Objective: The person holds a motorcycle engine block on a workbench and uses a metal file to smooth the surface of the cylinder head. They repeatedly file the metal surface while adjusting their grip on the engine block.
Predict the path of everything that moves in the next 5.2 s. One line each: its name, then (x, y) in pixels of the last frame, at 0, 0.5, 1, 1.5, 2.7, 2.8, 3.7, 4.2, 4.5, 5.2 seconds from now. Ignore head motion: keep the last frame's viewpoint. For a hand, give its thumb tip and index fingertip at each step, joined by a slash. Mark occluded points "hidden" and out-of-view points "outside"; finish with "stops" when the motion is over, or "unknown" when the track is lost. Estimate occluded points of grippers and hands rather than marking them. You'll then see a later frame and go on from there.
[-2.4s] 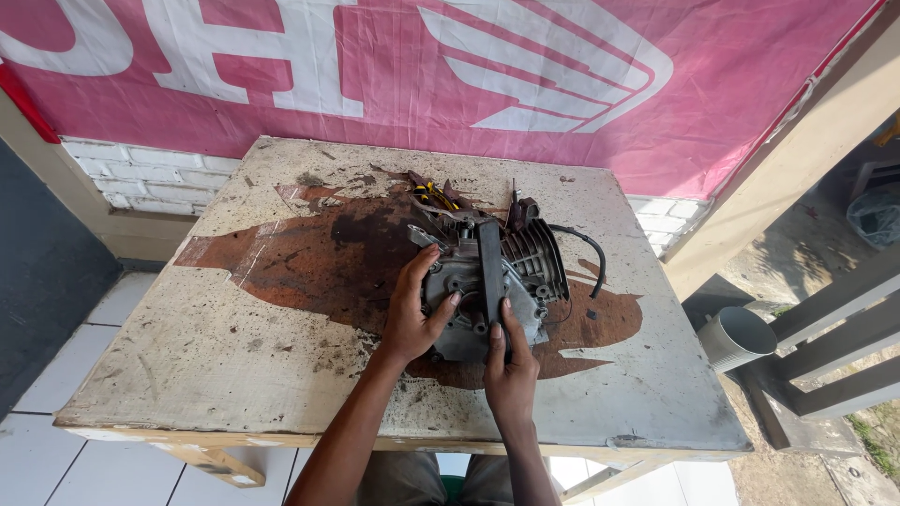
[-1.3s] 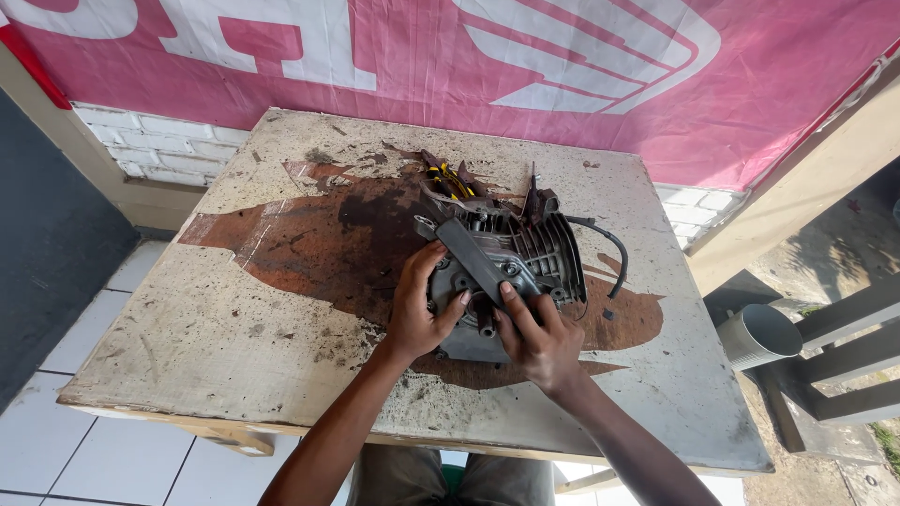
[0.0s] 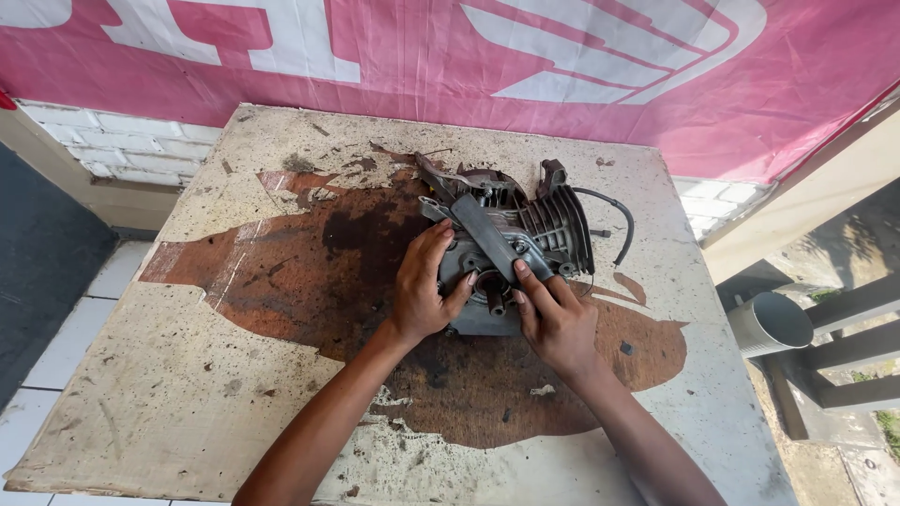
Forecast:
dark flat wire brush (file-like tool): (491, 242) (478, 256) (478, 251) (493, 262) (487, 255) (467, 250) (495, 258) (499, 258) (467, 245) (484, 252)
left hand: (474, 270)/(453, 230) (444, 260)/(444, 241) (459, 281)/(437, 231) (454, 281)/(434, 235) (455, 286)/(433, 240) stops
right hand: (522, 289)/(512, 263) (511, 295)/(506, 274) (515, 287)/(508, 266) (532, 306)/(505, 269) (527, 298)/(502, 264) (502, 296)/(479, 257) (534, 299)/(505, 265) (539, 299)/(518, 263) (493, 291)/(478, 249) (517, 301)/(501, 264)

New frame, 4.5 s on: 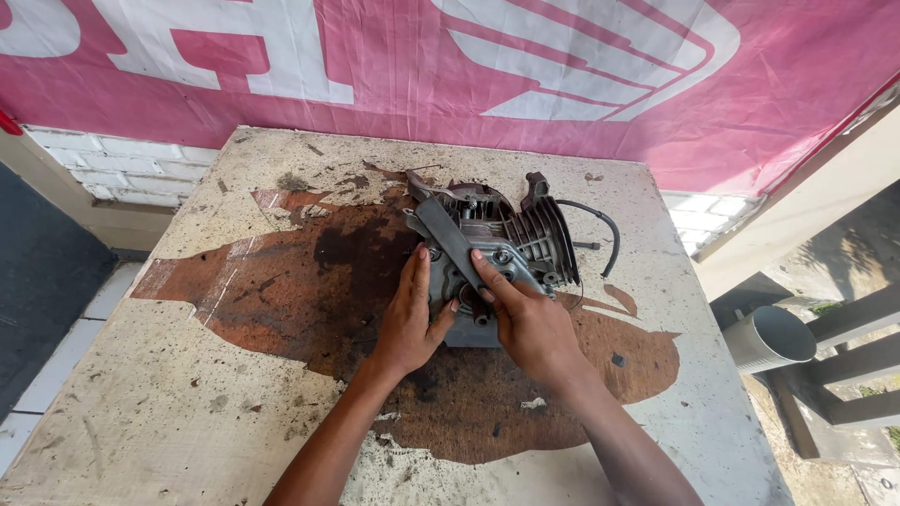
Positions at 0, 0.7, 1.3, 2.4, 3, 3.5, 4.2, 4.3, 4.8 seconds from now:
dark flat wire brush (file-like tool): (460, 252) (477, 257) (492, 258) (471, 256) (481, 258) (469, 252) (497, 268) (488, 261) (490, 260)
left hand: (451, 300)/(425, 246) (450, 299)/(424, 247) (450, 299)/(424, 247) (454, 299)/(425, 245) (456, 301)/(425, 246) (456, 301)/(450, 255) stops
right hand: (489, 297)/(471, 255) (515, 306)/(496, 269) (530, 303)/(508, 265) (509, 302)/(485, 263) (515, 315)/(500, 274) (501, 317)/(487, 267) (525, 329)/(510, 272) (514, 323)/(500, 268) (521, 325)/(505, 266)

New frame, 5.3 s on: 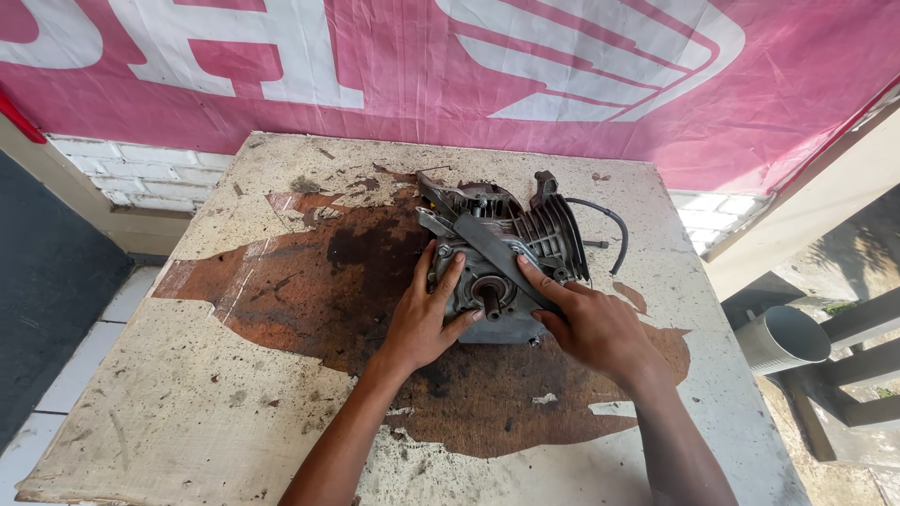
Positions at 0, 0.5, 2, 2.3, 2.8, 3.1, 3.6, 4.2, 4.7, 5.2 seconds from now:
dark flat wire brush (file-like tool): (503, 260) (497, 255) (546, 249) (485, 264) (474, 260) (512, 267) (508, 267) (510, 266) (499, 261) (494, 257)
right hand: (543, 315)/(523, 265) (535, 317)/(515, 265) (590, 302)/(566, 239) (531, 306)/(499, 263) (516, 293)/(496, 272) (561, 312)/(535, 282) (555, 313)/(530, 277) (552, 315)/(529, 277) (541, 312)/(521, 274) (538, 313)/(518, 269)

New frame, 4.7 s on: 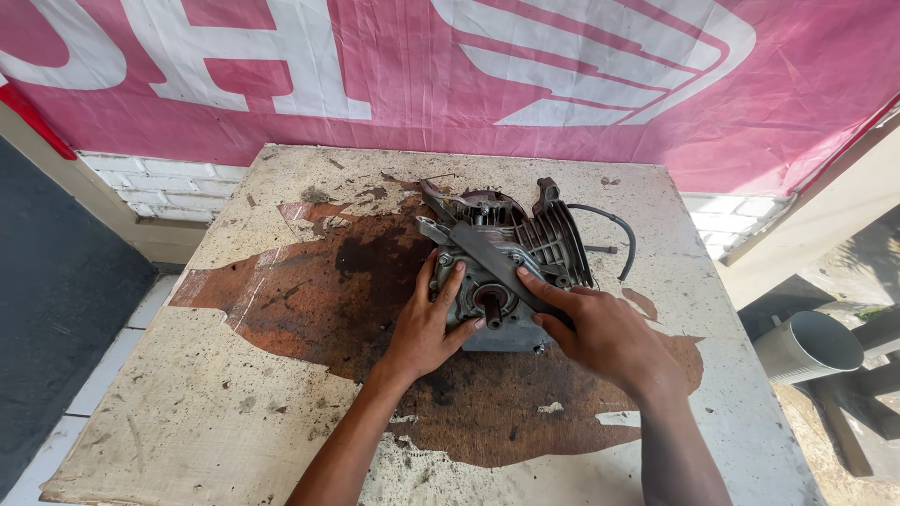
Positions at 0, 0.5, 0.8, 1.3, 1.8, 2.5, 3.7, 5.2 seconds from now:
dark flat wire brush (file-like tool): (501, 267) (495, 264) (485, 254) (501, 263) (492, 265) (481, 261) (488, 266) (495, 264)
right hand: (543, 318)/(523, 280) (540, 319)/(519, 276) (522, 316)/(497, 265) (531, 330)/(512, 273) (534, 321)/(500, 269) (527, 318)/(491, 271) (532, 332)/(503, 278) (539, 327)/(514, 277)

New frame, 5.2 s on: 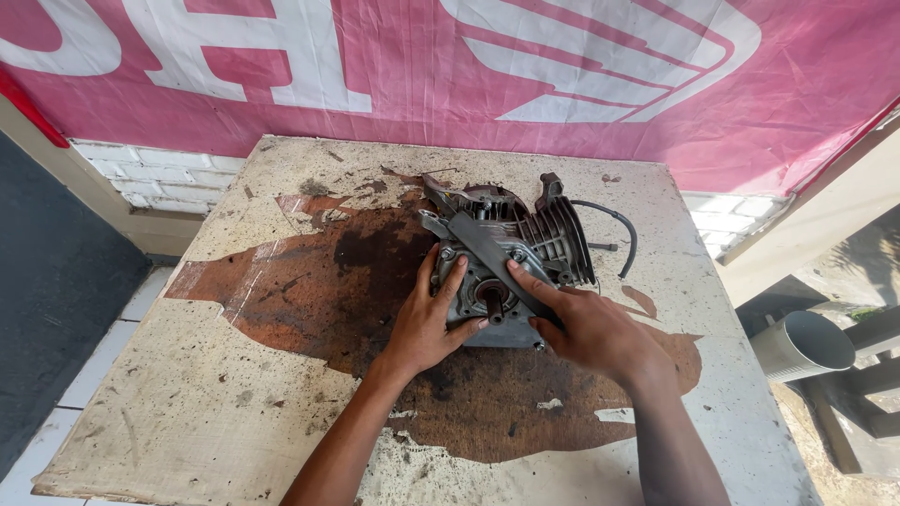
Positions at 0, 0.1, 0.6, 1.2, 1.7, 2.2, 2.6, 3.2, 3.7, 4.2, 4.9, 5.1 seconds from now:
dark flat wire brush (file-like tool): (498, 260) (484, 258) (508, 261) (502, 258) (509, 259) (515, 262) (501, 263) (481, 267) (480, 241) (505, 252) (505, 262) (495, 274)
left hand: (483, 315)/(466, 255) (483, 316)/(464, 256) (483, 316)/(465, 255) (482, 317)/(465, 256) (483, 316)/(466, 254) (482, 315)/(465, 254) (482, 315)/(465, 254) (483, 315)/(463, 268) (501, 273)/(489, 213) (477, 280)/(485, 243) (472, 308)/(489, 272) (465, 317)/(480, 283)
right hand: (542, 324)/(517, 273) (525, 321)/(502, 266) (554, 322)/(526, 271) (547, 321)/(525, 271) (553, 320)/(533, 272) (563, 322)/(542, 273) (550, 320)/(528, 276) (526, 314)/(515, 273) (481, 326)/(500, 273) (581, 220)/(585, 202) (581, 225)/(577, 202) (580, 225)/(577, 201)

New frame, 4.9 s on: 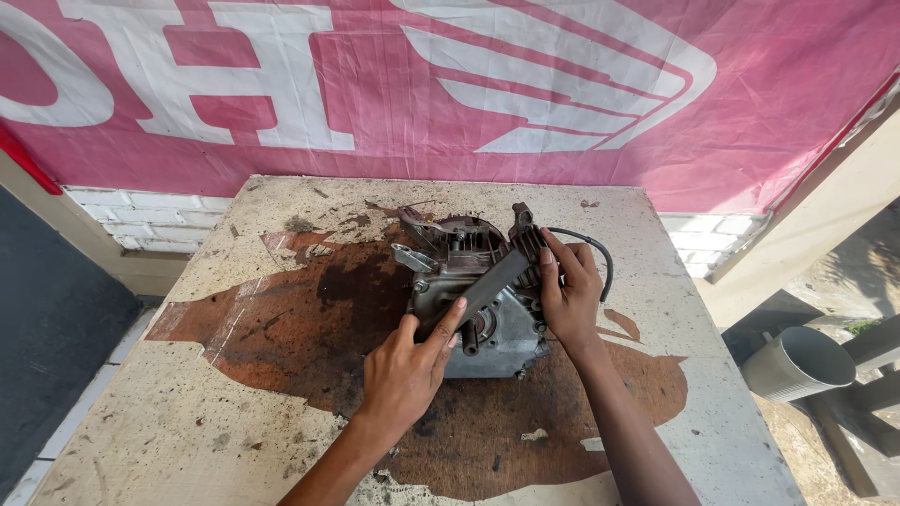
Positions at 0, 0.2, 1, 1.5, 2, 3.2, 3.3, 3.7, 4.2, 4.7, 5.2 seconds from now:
dark flat wire brush (file-like tool): (478, 292) (470, 305) (485, 287) (483, 285) (484, 287) (469, 292) (488, 288) (463, 300) (462, 303) (476, 301) (481, 296)
left hand: (449, 339)/(462, 302) (442, 348)/(454, 314) (449, 327)/(463, 301) (449, 327)/(463, 300) (453, 335)/(460, 303) (439, 341)/(447, 310) (457, 334)/(466, 301) (434, 347)/(440, 317) (433, 345)/(440, 317) (447, 342)/(454, 315) (454, 338)/(463, 310)
right hand: (547, 253)/(543, 231) (545, 253)/(543, 230) (551, 250)/(537, 226) (527, 261)/(519, 228) (539, 262)/(535, 229) (535, 265)/(534, 239) (534, 265)/(534, 238) (534, 265)/(534, 238) (535, 266)/(535, 238) (534, 266)/(534, 239) (528, 260)/(530, 239)

